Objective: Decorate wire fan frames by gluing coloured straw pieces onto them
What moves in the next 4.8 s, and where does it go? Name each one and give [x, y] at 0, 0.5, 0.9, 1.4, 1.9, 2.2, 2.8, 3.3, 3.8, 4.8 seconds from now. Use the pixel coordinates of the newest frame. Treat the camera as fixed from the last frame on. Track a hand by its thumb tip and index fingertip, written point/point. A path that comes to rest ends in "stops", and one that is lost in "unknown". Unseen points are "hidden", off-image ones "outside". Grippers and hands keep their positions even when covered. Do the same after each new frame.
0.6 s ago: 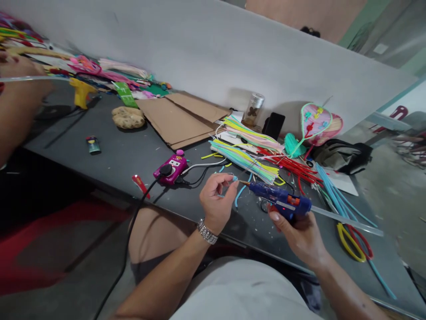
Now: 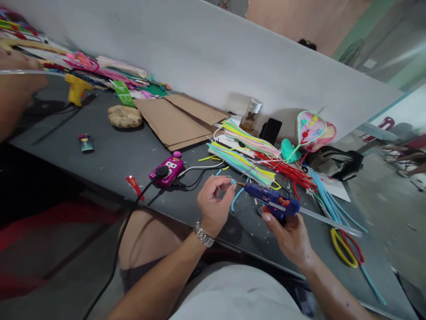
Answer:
blue hot glue gun: [274, 201] [273, 201] [272, 201] [272, 205] [273, 205] [274, 200] [281, 193] [283, 190] [291, 201] [268, 216]
wire fan frame: [231, 182] [232, 182] [232, 181] [232, 181] [233, 181] [234, 181] [239, 190] [240, 192] [238, 188] [235, 188]
left hand: [233, 184]/[232, 183] [233, 183]/[232, 182] [233, 184]/[232, 183] [233, 183]/[232, 182] [233, 183]/[231, 183] [234, 184]/[233, 183] [237, 192]/[238, 191] [239, 194]/[240, 192] [237, 190]/[235, 189] [235, 189]/[235, 189]
right hand: [262, 213]/[260, 212] [261, 212]/[260, 211] [261, 213]/[262, 209] [260, 217]/[263, 214] [260, 217]/[263, 210] [263, 213]/[264, 212] [276, 207]/[283, 222] [279, 207]/[296, 226] [279, 214]/[279, 217] [269, 224]/[269, 222]

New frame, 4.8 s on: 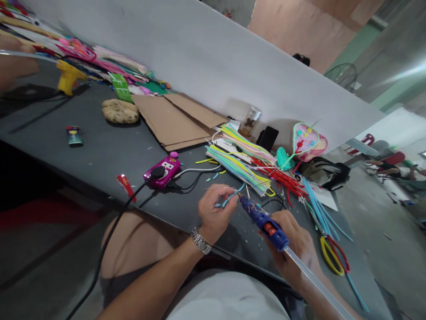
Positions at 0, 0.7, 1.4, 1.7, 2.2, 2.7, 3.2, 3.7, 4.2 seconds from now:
blue hot glue gun: [265, 223] [275, 217] [280, 203] [280, 200] [281, 198] [280, 197] [280, 202] [299, 207] [348, 234]
left hand: [234, 195]/[234, 194] [235, 195]/[234, 194] [235, 199]/[236, 198] [236, 202]/[237, 200] [236, 203]/[238, 201] [236, 203]/[237, 202] [236, 201]/[237, 200] [235, 199]/[234, 197] [233, 194]/[229, 191]
right hand: [266, 232]/[267, 229] [269, 228]/[273, 235] [274, 218]/[276, 228] [276, 215]/[289, 234] [279, 214]/[291, 233] [278, 213]/[285, 230] [278, 217]/[288, 234] [296, 226]/[279, 222] [334, 233]/[332, 234]

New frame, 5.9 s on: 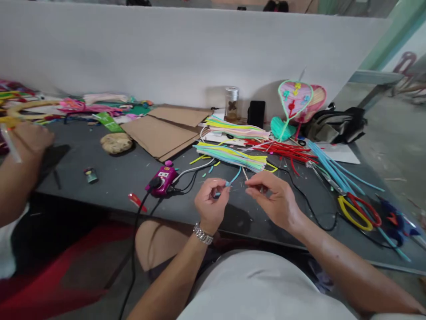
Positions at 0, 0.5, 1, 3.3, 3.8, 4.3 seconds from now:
right hand: [249, 189]/[247, 187] [235, 190]/[237, 185] [236, 188]/[238, 189] unknown

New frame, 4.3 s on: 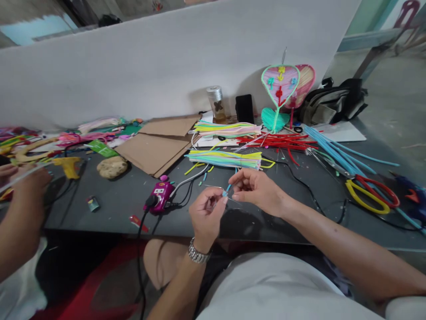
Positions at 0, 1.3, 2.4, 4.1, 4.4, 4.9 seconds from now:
wire fan frame: [224, 194] [215, 195] [212, 193] [205, 199] [214, 214] [225, 193]
light blue fuzzy straw piece: [229, 187] [229, 187] [229, 187] [229, 187] [227, 195] [248, 162]
left hand: [225, 197]/[223, 195] [216, 196]/[213, 194] [214, 193]/[211, 191] [205, 201]/[205, 197] [211, 222]/[216, 219] [234, 209]/[238, 212]

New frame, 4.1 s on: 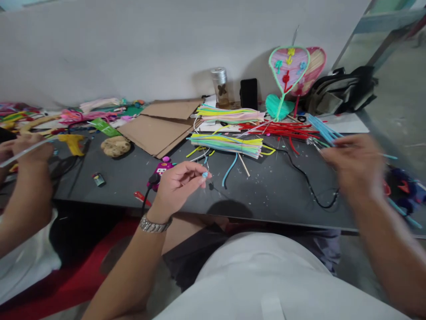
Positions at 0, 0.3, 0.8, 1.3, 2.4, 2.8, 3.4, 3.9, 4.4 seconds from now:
wire fan frame: [206, 174] [213, 189] [224, 174] [224, 176] [224, 173] [223, 174] [227, 174] stops
light blue fuzzy straw piece: [228, 171] [226, 177] [248, 147] stops
left hand: [206, 176]/[206, 173] [210, 195]/[215, 193] [232, 189]/[236, 192] [219, 191]/[224, 189] [231, 190]/[233, 186] [231, 190]/[234, 187] [230, 190]/[234, 188] [229, 190]/[232, 187] [227, 168]/[228, 160]
right hand: [304, 150]/[299, 147] [229, 167]/[230, 166] [254, 152]/[253, 151] [242, 181]/[239, 185] [242, 202]/[239, 205] [244, 200]/[241, 203] [242, 187]/[236, 188] [235, 188]/[238, 192] [239, 190]/[240, 192]

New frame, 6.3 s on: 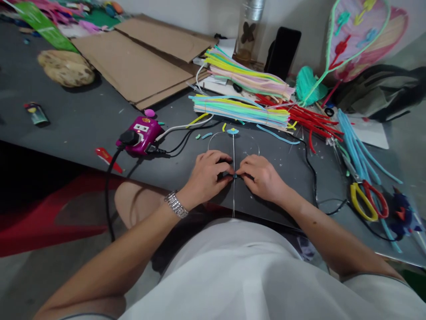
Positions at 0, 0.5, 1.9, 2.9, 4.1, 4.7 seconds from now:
left hand: [229, 176]/[233, 175] [230, 176]/[232, 176] [220, 163]/[227, 163] [320, 228]/[310, 229] outside/[20, 242] [166, 210]/[167, 210]
right hand: [244, 173]/[238, 176] [247, 173]/[237, 176] [282, 147]/[278, 145] [308, 219]/[314, 217] [341, 202]/[335, 200] [256, 187]/[253, 190]

